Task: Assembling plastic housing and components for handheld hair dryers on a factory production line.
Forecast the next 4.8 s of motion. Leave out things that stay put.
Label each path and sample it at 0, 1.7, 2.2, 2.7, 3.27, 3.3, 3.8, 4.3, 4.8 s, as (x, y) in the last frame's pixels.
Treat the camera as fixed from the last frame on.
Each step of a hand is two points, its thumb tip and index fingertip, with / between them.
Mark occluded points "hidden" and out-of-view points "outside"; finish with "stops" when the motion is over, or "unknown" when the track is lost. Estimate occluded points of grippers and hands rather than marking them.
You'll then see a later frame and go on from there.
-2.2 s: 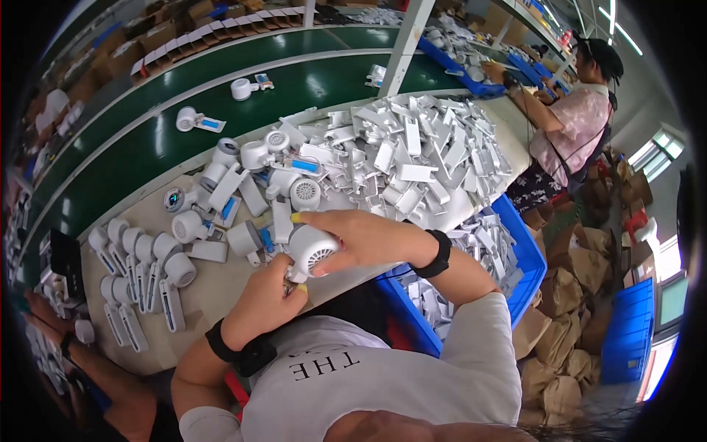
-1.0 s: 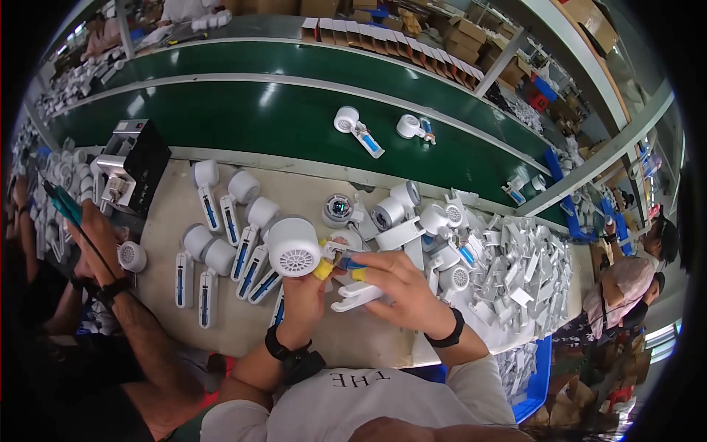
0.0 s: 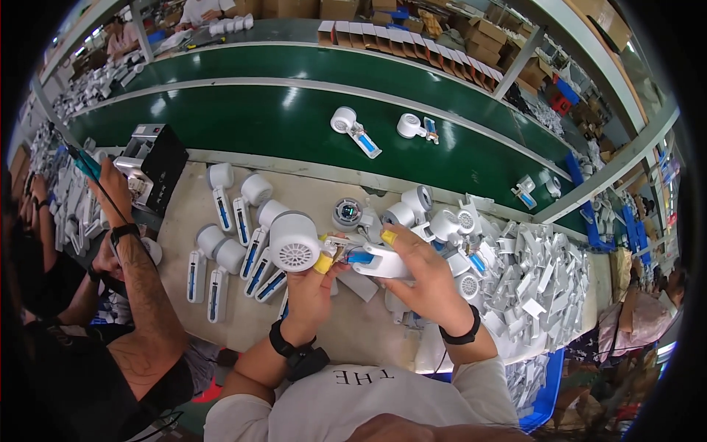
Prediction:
white handheld fan with blue battery: (315, 246) (183, 190) (196, 214) (196, 214) hidden hidden hidden hidden hidden
white handheld fan with blue battery: (352, 128) (315, 122) (344, 145) (402, 240) (438, 261) (441, 261) (440, 258) (426, 255) (412, 257)
white plastic handle cover: (381, 263) hidden (190, 236) (190, 236) hidden hidden hidden hidden hidden
left hand: (326, 256)/(327, 235) (181, 204)/(169, 198) (305, 167)/(327, 177) (399, 225)/(410, 230) (421, 266)/(426, 265) (421, 271)/(425, 269) (418, 273)/(417, 265) (408, 283)/(414, 260) (401, 280)/(404, 267)
right hand: (387, 276)/(391, 234) (326, 140)/(334, 126) (343, 164)/(351, 168) (435, 289)/(468, 240) (448, 283)/(478, 238) (452, 280)/(484, 241) (454, 283)/(473, 238) (452, 289)/(451, 238) (447, 288)/(442, 238)

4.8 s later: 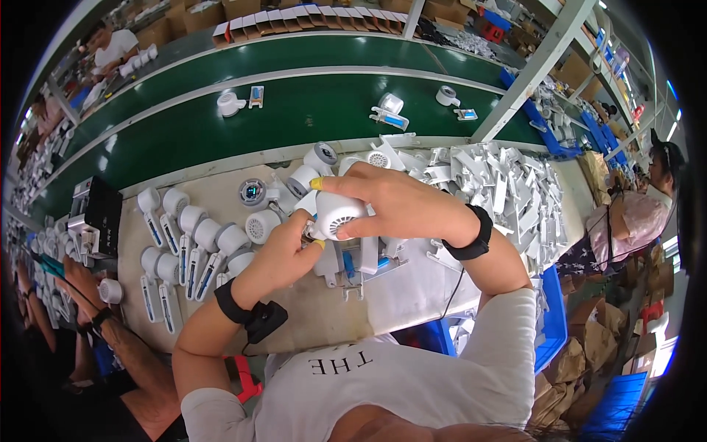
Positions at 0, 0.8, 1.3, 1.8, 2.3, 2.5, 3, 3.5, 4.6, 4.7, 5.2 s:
white handheld fan with blue battery: (335, 215) (319, 195) (301, 210) (295, 228) (290, 237) (265, 228) (296, 223) (300, 228) (272, 233) (266, 234) (262, 225)
white plastic handle cover: hidden hidden hidden hidden hidden hidden hidden (448, 248) (311, 240) (310, 237) (314, 242)
left hand: (314, 242)/(314, 227) (325, 212)/(331, 196) (323, 226)/(324, 203) (321, 235)/(315, 207) (320, 243)/(312, 213) (293, 233)/(283, 206) (291, 235)/(304, 212) (306, 239)/(314, 218) (300, 238)/(291, 219) (288, 236)/(277, 215) (280, 234)/(279, 201)
right hand: (348, 236)/(325, 184) (355, 234)/(353, 207) (351, 233)/(345, 216) (347, 244)/(339, 219) (344, 250)/(332, 225) (340, 257)/(324, 233) (441, 266)/(443, 251) (444, 253)/(446, 241) (312, 253)/(298, 210) (308, 254)/(295, 212) (337, 251)/(349, 243)

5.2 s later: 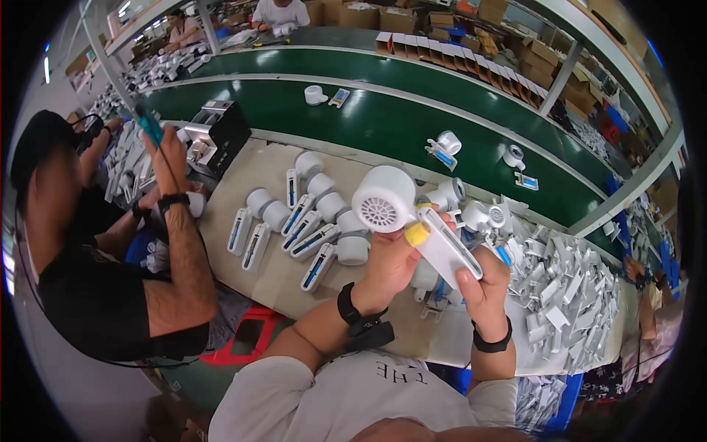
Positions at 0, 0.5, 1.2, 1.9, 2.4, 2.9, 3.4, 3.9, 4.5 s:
white handheld fan with blue battery: (409, 218) (288, 131) (267, 176) stops
white handheld fan with blue battery: (324, 96) (324, 96) (302, 93) (448, 172) (462, 287) (458, 272) (473, 257) (475, 253) (487, 266)
white plastic handle cover: (447, 250) (338, 217) (251, 191) (251, 191) (251, 191) (251, 191) (251, 191) (251, 191) hidden
left hand: (422, 231)/(430, 206) (279, 140)/(274, 134) (312, 105)/(312, 95) (430, 143)/(441, 121) (456, 244)/(476, 247) (440, 231)/(443, 234) (445, 262)/(446, 256) (441, 269)/(441, 255) (463, 278)/(464, 278)
right hand: (456, 266)/(462, 266) (449, 268)/(452, 248) (488, 250)/(488, 238) (428, 217)/(463, 162) (487, 326)/(442, 273) (463, 302)/(482, 255) (487, 270)/(497, 239) (486, 275)/(481, 241) (511, 273)/(510, 241)

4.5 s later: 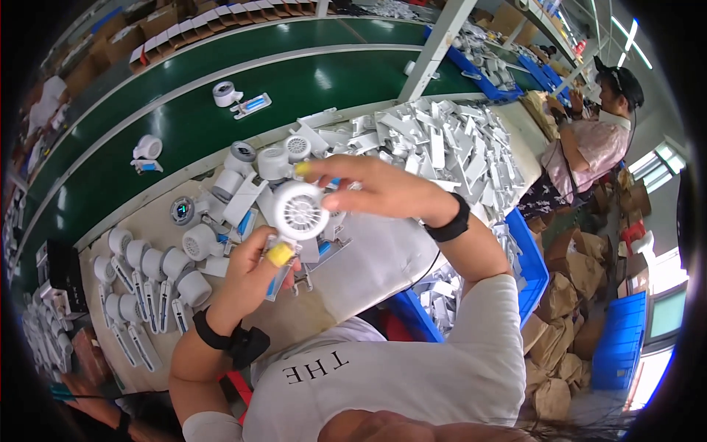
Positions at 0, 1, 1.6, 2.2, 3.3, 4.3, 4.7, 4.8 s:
white handheld fan with blue battery: (295, 221) (256, 225) (253, 232) (241, 248) (202, 253) (75, 261) (85, 275) (87, 278)
white handheld fan with blue battery: (147, 152) (147, 152) (147, 152) (147, 152) (147, 152) (147, 152) (147, 152) (67, 189)
white plastic handle cover: hidden hidden (395, 221) (303, 267) (266, 244) (144, 284) (103, 298) (94, 301)
left hand: (286, 248)/(292, 243) (265, 237)/(276, 222) (266, 242)/(272, 222) (264, 252)/(264, 230) (235, 250)/(228, 232) (91, 264)/(83, 259) (83, 208)/(75, 206) (90, 194)/(84, 189)
right hand: (329, 207)/(307, 173) (396, 242)/(392, 237) (383, 246)/(384, 218) (300, 281)/(281, 249) (255, 260)/(237, 217) (280, 249)/(280, 242) (306, 247)/(305, 237) (313, 245)/(314, 234)

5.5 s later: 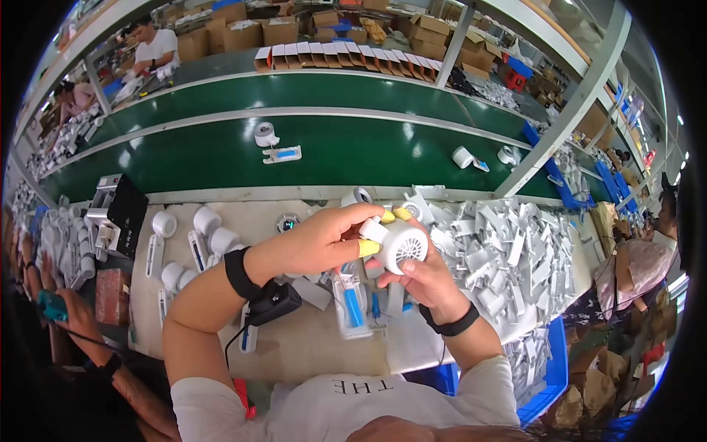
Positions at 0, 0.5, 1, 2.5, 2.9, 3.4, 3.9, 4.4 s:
white handheld fan with blue battery: (387, 256) (420, 247) (437, 305) hidden (528, 257) stops
white handheld fan with blue battery: (272, 141) (272, 141) (272, 141) (272, 132) (423, 299) (407, 318) (410, 300) (408, 295)
left hand: (365, 240)/(381, 210) (361, 268)/(383, 251) (418, 271)/(428, 243) (255, 137)/(258, 130) (391, 282)/(405, 286) (375, 299)/(389, 284) (375, 304)/(380, 265) (379, 299)/(383, 281)
right hand: (407, 264)/(397, 211) (441, 259)/(423, 222) (447, 336)/(426, 274) (526, 256)/(545, 241) (440, 321)/(416, 263) (413, 332)/(428, 294) (429, 319)/(431, 268) (425, 313)/(426, 267)

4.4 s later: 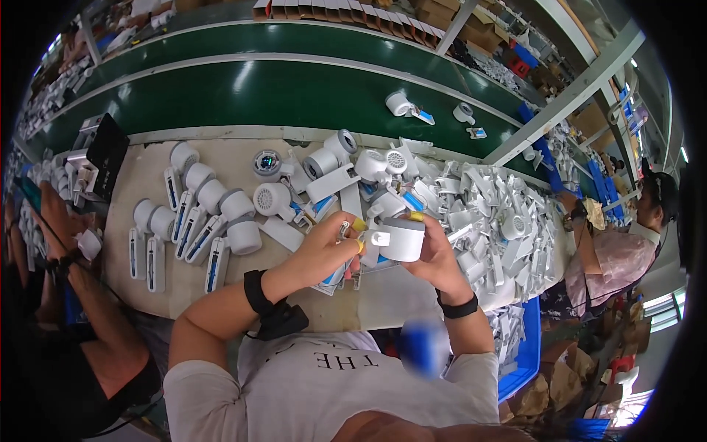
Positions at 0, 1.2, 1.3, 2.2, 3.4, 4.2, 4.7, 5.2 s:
white handheld fan with blue battery: (387, 241) (387, 261) (389, 258) (357, 197) (331, 198) (308, 190) (246, 130) (143, 172)
white handheld fan with blue battery: (405, 106) (405, 106) (405, 106) (405, 106) (405, 106) (405, 106) (405, 106) (319, 100)
white plastic handle cover: hidden hidden hidden (492, 276) (353, 217) (357, 219) (281, 188) (182, 186)
left hand: (355, 243)/(362, 226) (350, 280)/(354, 263) (351, 277)/(356, 261) (348, 212)/(356, 198) (333, 215)/(335, 192) (322, 203)/(324, 181) (266, 160)/(267, 139) (136, 187)/(133, 178)
right hand: (403, 265)/(408, 215) (393, 275)/(387, 238) (401, 275)/(395, 239) (498, 269)/(503, 257) (347, 236)/(369, 194) (367, 239)/(365, 239) (336, 222)/(347, 212) (346, 116)/(347, 96)

